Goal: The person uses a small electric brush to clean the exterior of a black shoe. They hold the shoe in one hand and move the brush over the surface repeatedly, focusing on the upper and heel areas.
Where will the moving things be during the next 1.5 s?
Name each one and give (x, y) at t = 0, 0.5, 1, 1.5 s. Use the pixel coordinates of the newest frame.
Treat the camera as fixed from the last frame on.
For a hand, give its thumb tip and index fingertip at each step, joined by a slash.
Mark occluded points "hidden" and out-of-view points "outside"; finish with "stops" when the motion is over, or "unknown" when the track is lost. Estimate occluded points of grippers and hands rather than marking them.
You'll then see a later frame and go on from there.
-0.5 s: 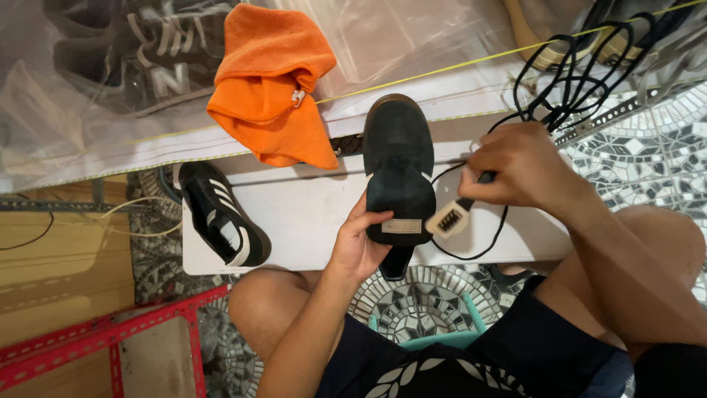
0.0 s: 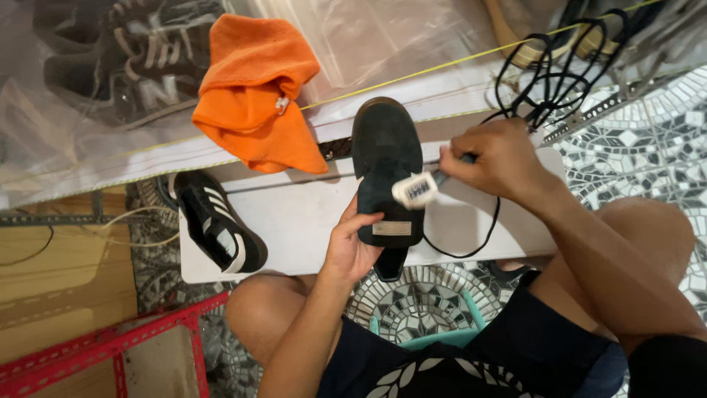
small white-headed brush: (421, 188) (416, 192) (407, 165) (370, 223)
left hand: (380, 216)/(379, 184) (377, 219)/(381, 186) (342, 208)/(374, 183) (315, 205)/(379, 184)
right hand: (442, 153)/(468, 167) (437, 154)/(464, 173) (440, 149)/(456, 171) (392, 224)/(407, 221)

